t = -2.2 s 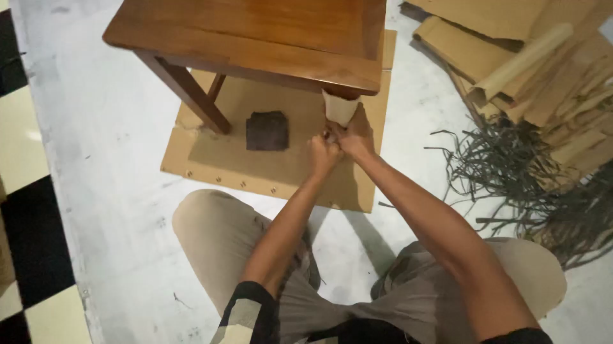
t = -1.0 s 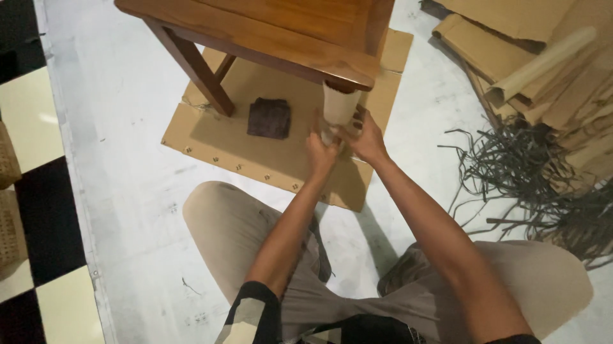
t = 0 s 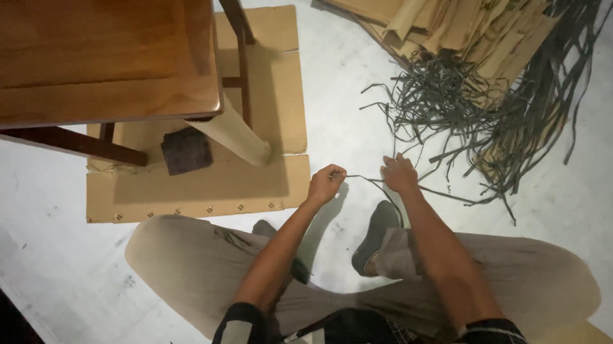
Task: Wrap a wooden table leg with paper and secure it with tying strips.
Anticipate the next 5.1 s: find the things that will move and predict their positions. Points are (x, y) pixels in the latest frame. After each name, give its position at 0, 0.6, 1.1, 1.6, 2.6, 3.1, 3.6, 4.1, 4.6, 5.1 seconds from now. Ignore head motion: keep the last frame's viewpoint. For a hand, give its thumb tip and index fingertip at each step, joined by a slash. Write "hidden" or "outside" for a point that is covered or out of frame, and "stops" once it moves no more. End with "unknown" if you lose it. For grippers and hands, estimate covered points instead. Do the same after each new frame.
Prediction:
black tying strip: (395, 143) (358, 148) (293, 150) (283, 156) (252, 159) (251, 160) (222, 148) (227, 148) (217, 157) (218, 158)
left hand: (344, 177)/(345, 174) (333, 166)/(333, 162) (300, 155)/(299, 151) (254, 162)/(253, 157) (228, 160)/(234, 167) (209, 136)/(221, 135) (205, 147)/(208, 150) (223, 154)/(218, 154) (215, 160)/(212, 159) (216, 157)/(214, 153)
right hand: (383, 168)/(386, 160) (366, 154)/(359, 150) (303, 161)/(302, 151) (286, 157)/(283, 153) (225, 156)/(230, 138) (195, 168)/(219, 144) (215, 145)/(239, 125) (236, 147)/(243, 145) (222, 162)/(224, 162) (222, 173)/(220, 164)

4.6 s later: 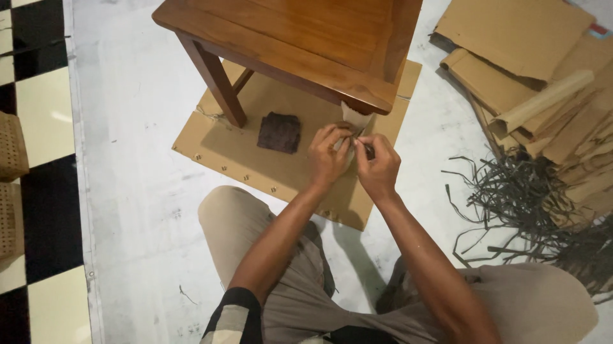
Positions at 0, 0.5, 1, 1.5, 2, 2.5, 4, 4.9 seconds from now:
left hand: (351, 137)/(352, 135) (351, 136)/(354, 132) (350, 138)/(352, 136) (351, 137)/(351, 134) (353, 136)/(356, 132) (353, 137)/(355, 133) (349, 137)/(349, 134) (339, 132)/(337, 134)
right hand: (357, 141)/(359, 142) (349, 150)/(352, 143) (350, 148)/(350, 140) (354, 147)/(346, 138) (349, 151)/(347, 148) (358, 143)/(356, 142) (358, 136)/(359, 132) (370, 131)/(369, 128)

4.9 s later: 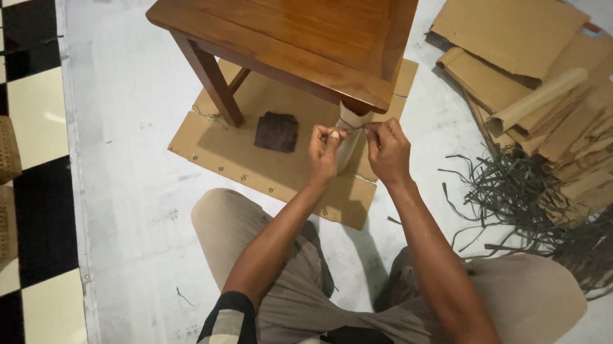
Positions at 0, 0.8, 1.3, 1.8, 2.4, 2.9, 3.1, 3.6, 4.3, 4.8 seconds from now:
left hand: (336, 133)/(335, 134) (337, 132)/(339, 132) (351, 141)/(353, 141) (351, 130)/(352, 127) (349, 133)/(351, 130) (351, 133)/(352, 129) (351, 134)/(352, 131) (351, 132)/(354, 130) (351, 134)/(354, 132) (345, 133)/(346, 131)
right hand: (368, 131)/(366, 128) (367, 131)/(368, 132) (360, 136)/(360, 131) (355, 136)/(355, 133) (359, 134)/(358, 136) (361, 136)/(363, 135) (361, 134)/(362, 134) (362, 135)/(360, 132) (362, 135)/(359, 131) (354, 141)/(354, 134)

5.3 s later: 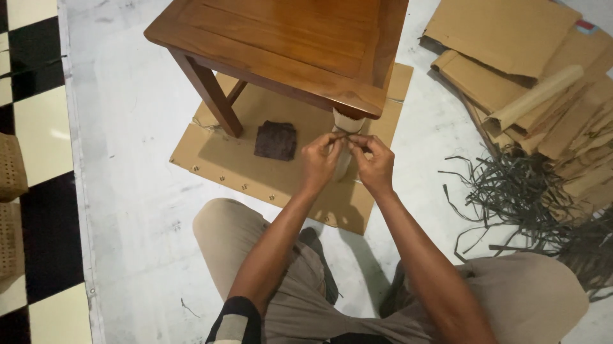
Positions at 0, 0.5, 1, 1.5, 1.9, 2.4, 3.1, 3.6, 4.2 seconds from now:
black tying strip: hidden hidden hidden hidden hidden (454, 203) (454, 203) (454, 203) (469, 207)
left hand: (339, 141)/(342, 139) (341, 140)/(343, 135) (353, 141)/(353, 144) (357, 139)/(356, 140) (355, 137)/(354, 141) (332, 141)/(328, 137) (342, 146)/(338, 160) (376, 198)/(378, 194) (397, 223)/(402, 222)
right hand: (350, 146)/(350, 140) (370, 144)/(369, 143) (359, 147)/(361, 148) (356, 151)/(358, 152) (352, 154)/(352, 156) (367, 150)/(366, 140) (358, 158)/(361, 139) (392, 193)/(395, 188) (454, 224)/(458, 220)

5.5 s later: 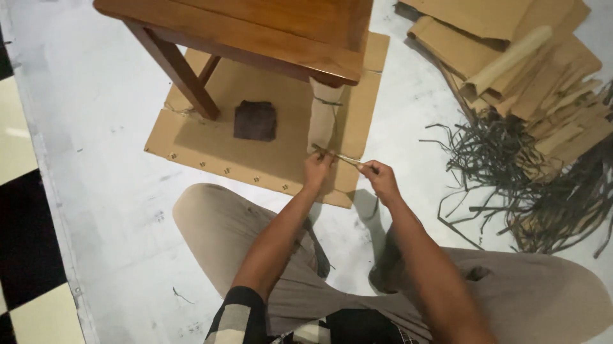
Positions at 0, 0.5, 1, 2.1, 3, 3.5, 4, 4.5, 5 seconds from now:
black tying strip: (369, 169) (371, 126) (347, 123) (331, 132) (326, 138) (325, 138) (325, 137) (321, 135) (321, 132)
left hand: (331, 154)/(332, 157) (308, 122)/(303, 132) (311, 111)/(315, 101) (320, 138)/(321, 139) (325, 138)/(325, 140) (329, 138)/(327, 140) (327, 142)/(325, 141) (322, 144)/(321, 138) (316, 141)/(316, 137)
right hand: (358, 168)/(359, 169) (377, 125)/(374, 130) (337, 106)/(337, 106) (334, 142)/(334, 144) (334, 143)/(332, 146) (326, 153)/(328, 155) (331, 152)/(335, 145) (331, 146)/(331, 148) (331, 145)/(332, 151)

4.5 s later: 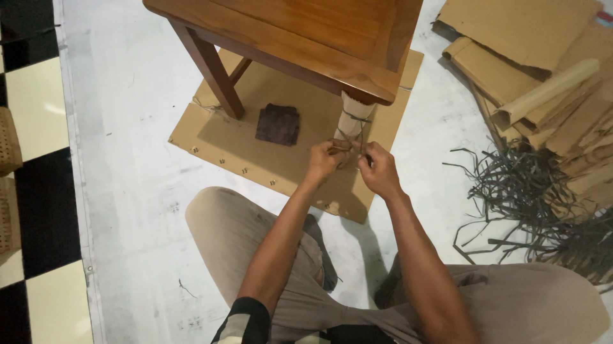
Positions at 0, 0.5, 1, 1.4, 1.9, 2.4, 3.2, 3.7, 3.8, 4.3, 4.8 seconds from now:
left hand: (349, 153)/(348, 146) (344, 150)/(344, 145) (345, 149)/(346, 146) (351, 137)/(335, 142) (346, 146)/(347, 148) (350, 150)/(349, 143) (338, 146)/(339, 143) (339, 149)/(342, 145) (343, 153)/(345, 148) (345, 148)/(346, 145) (348, 140)/(346, 141)
right hand: (359, 156)/(359, 158) (358, 155)/(358, 160) (355, 150)/(357, 152) (356, 150)/(358, 152) (354, 147)/(359, 141) (356, 150)/(357, 146) (370, 137)/(369, 137) (371, 145)/(369, 140) (369, 145)/(367, 142) (355, 149)/(352, 141) (354, 143)/(354, 141)

